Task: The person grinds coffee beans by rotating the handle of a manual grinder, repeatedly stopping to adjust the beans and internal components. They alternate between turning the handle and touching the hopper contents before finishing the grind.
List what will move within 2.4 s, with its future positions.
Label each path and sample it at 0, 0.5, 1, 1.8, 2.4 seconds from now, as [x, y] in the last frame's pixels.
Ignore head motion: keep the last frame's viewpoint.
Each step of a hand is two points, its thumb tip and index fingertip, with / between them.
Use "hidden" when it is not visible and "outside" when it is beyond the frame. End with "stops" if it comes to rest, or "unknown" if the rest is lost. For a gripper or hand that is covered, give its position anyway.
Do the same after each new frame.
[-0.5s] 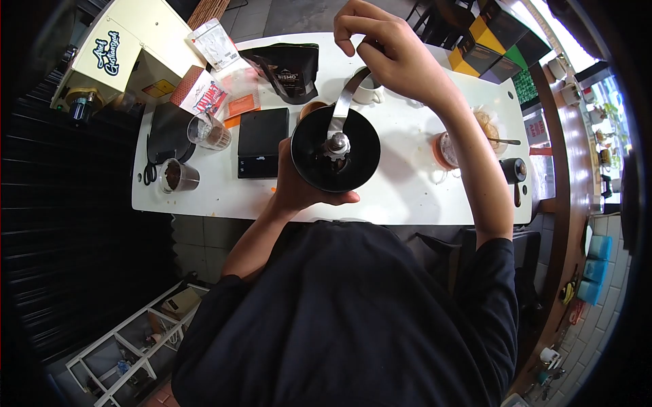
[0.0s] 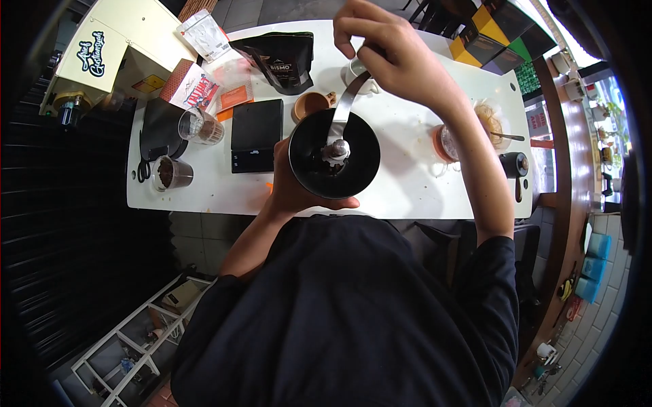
black manual coffee grinder: [334, 153] [348, 164] [313, 138] [335, 188] [334, 188]
left hand: [357, 207]/[328, 135] [371, 218]/[348, 139] [341, 178]/[316, 128] [352, 227]/[341, 179] [358, 224]/[342, 178]
right hand: [368, 54]/[352, 52] [404, 94]/[381, 80] [406, 173]/[377, 164] [349, 115]/[326, 109] [390, 225]/[384, 217]

